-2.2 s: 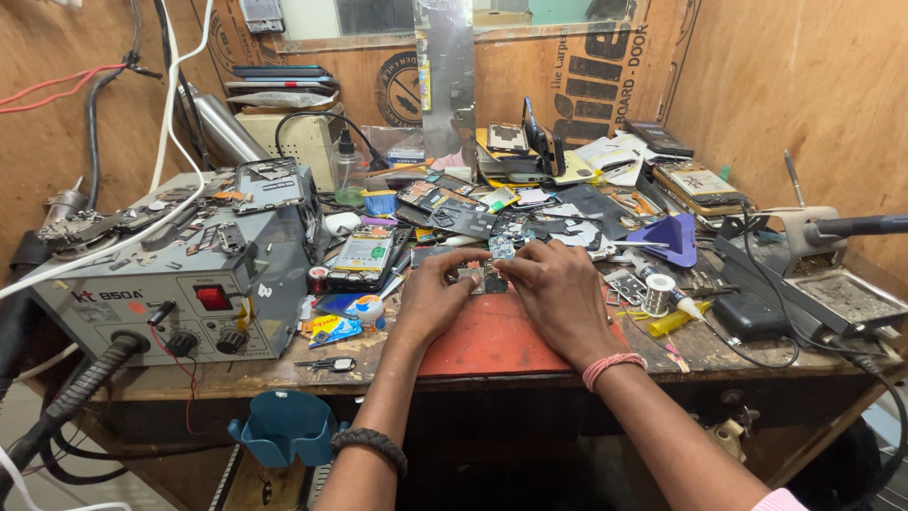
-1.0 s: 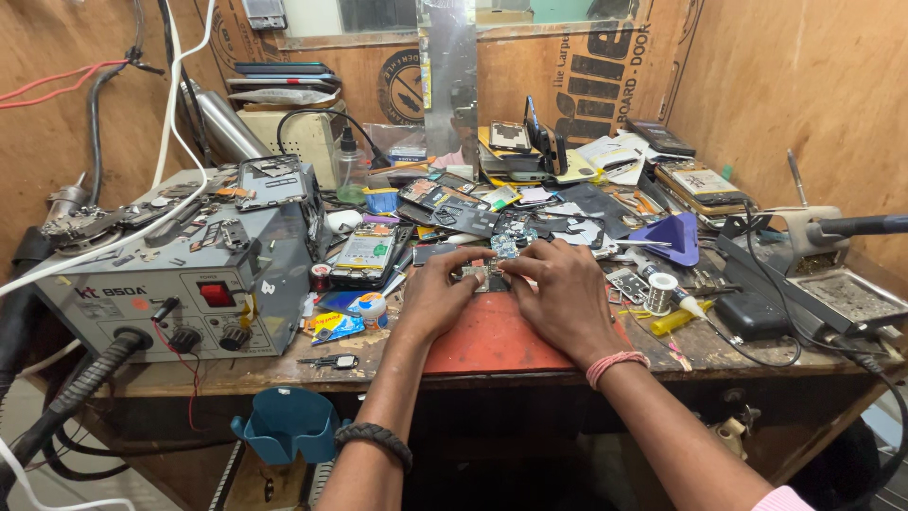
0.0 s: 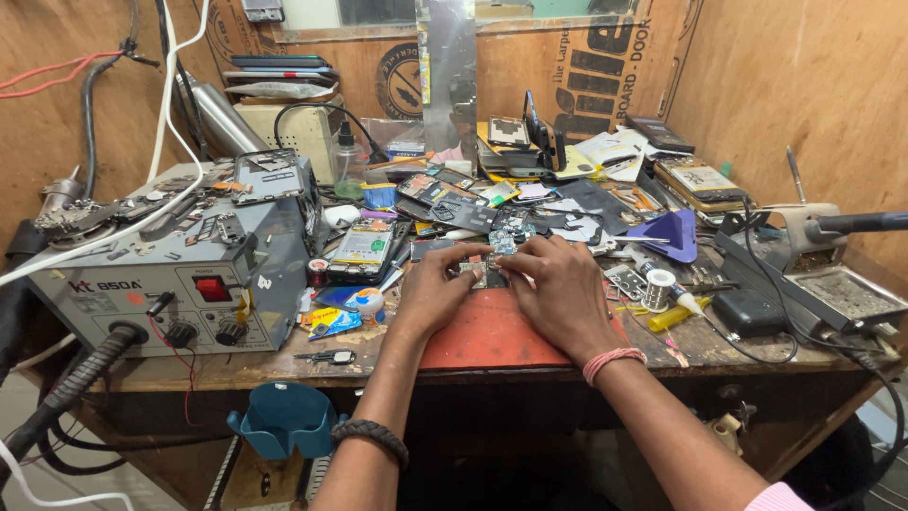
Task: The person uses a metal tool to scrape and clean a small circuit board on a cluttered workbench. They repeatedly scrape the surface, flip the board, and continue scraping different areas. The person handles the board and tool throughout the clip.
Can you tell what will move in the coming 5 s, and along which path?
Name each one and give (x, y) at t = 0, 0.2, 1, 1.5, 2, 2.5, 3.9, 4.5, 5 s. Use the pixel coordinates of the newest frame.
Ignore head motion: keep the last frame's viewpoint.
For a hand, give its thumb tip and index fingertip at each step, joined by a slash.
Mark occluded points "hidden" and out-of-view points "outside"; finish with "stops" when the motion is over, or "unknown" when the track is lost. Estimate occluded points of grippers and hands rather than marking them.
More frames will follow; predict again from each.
right hand: (506, 274)/(500, 266) (504, 274)/(500, 268) (506, 273)/(505, 268) (510, 274)/(512, 268) (508, 282)/(510, 277) (517, 284)/(519, 279) (514, 286)/(516, 283) (525, 257)/(530, 253) (503, 279)/(518, 264)

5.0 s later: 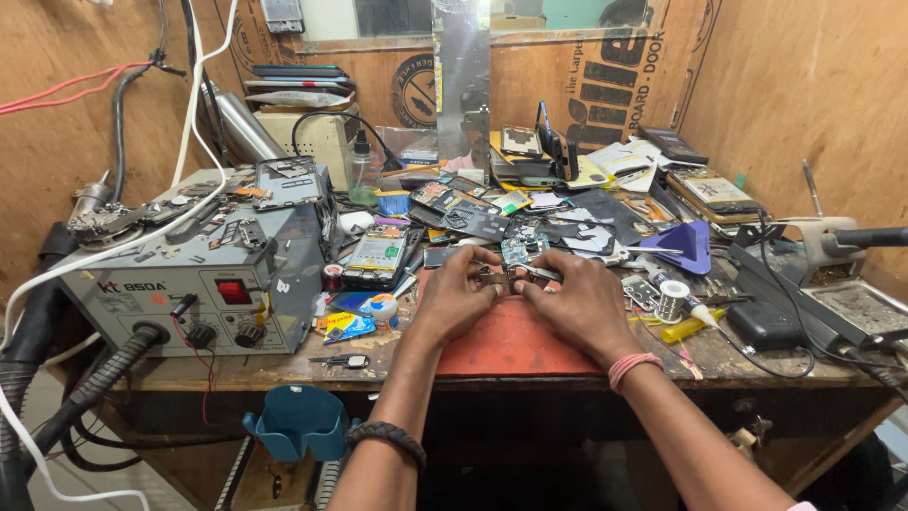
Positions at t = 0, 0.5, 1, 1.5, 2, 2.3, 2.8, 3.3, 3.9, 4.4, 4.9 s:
small circuit board: (492, 280) (503, 278) (499, 275) (496, 278) (471, 260) (503, 286) stops
metal tweezers: (539, 275) (550, 272) (527, 278) (520, 276) (533, 276) (540, 278) stops
left hand: (498, 291)/(493, 260) (515, 305)/(486, 259) (532, 294)/(476, 259) (526, 289)/(481, 259) (489, 275)/(458, 237) (504, 284)/(497, 263) (497, 290)/(503, 257) (495, 291)/(491, 262) stops
right hand: (519, 287)/(534, 272) (531, 282)/(547, 268) (533, 283)/(527, 272) (531, 281)/(526, 270) (548, 270)/(546, 263) (540, 277)/(536, 268) stops

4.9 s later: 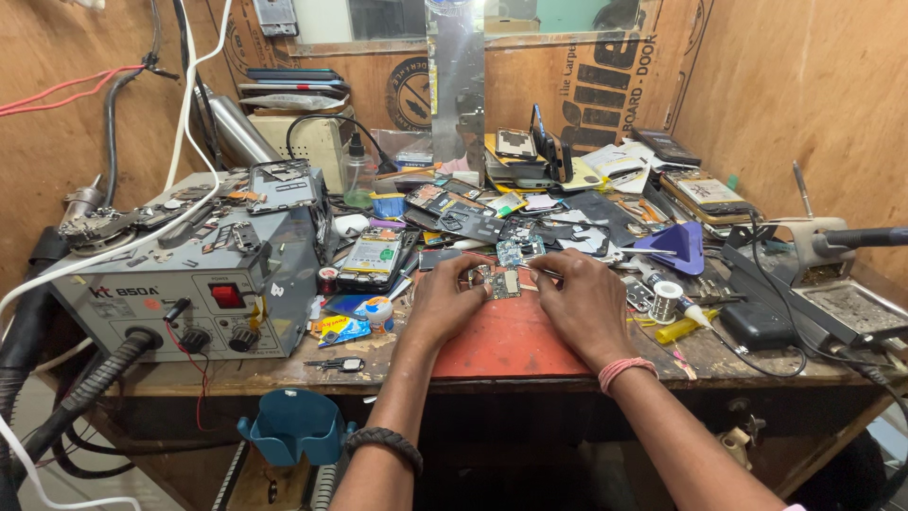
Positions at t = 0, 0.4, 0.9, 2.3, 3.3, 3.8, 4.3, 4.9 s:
metal tweezers: (539, 277) (540, 278) (539, 277) (523, 287) stops
right hand: (536, 275)/(534, 268) (536, 276)/(534, 268) (537, 276)/(533, 270) (515, 290)/(508, 284) stops

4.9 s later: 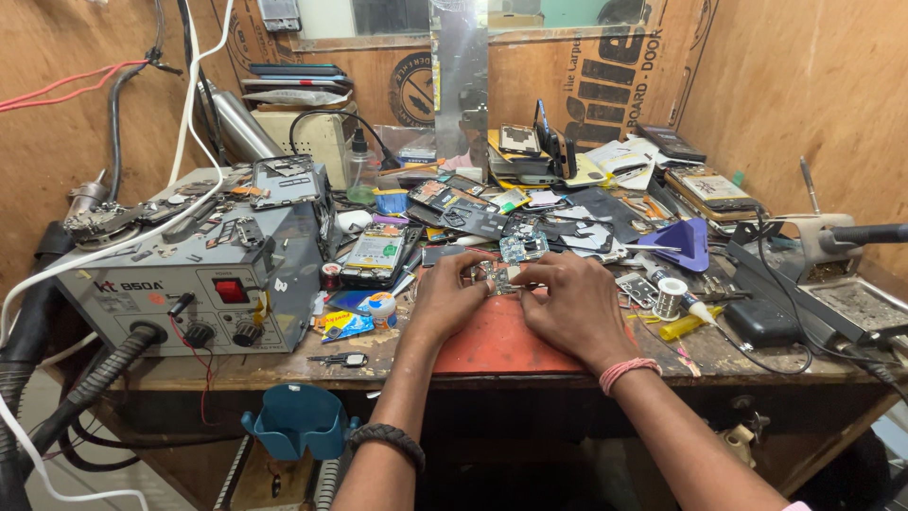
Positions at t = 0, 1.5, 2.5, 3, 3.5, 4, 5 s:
metal tweezers: (528, 285) (544, 274) (530, 285) stops
right hand: (523, 290)/(518, 285) (539, 274)/(532, 266) (521, 287)/(517, 284) stops

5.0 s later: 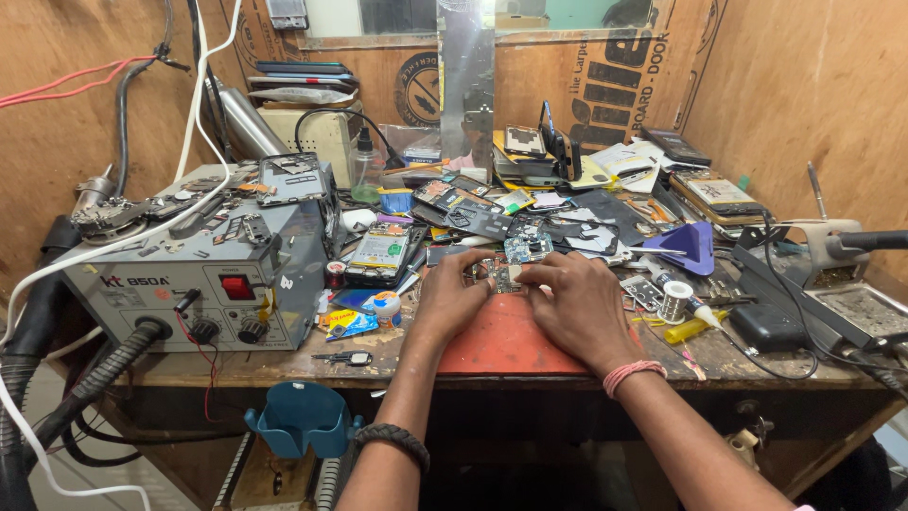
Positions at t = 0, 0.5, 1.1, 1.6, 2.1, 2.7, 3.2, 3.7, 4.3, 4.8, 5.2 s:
right hand: (527, 287)/(522, 283) (527, 287)/(520, 282) (527, 292)/(519, 291) (526, 280)/(523, 273) (526, 283)/(519, 273) (526, 284)/(519, 276) (536, 269)/(535, 259) stops

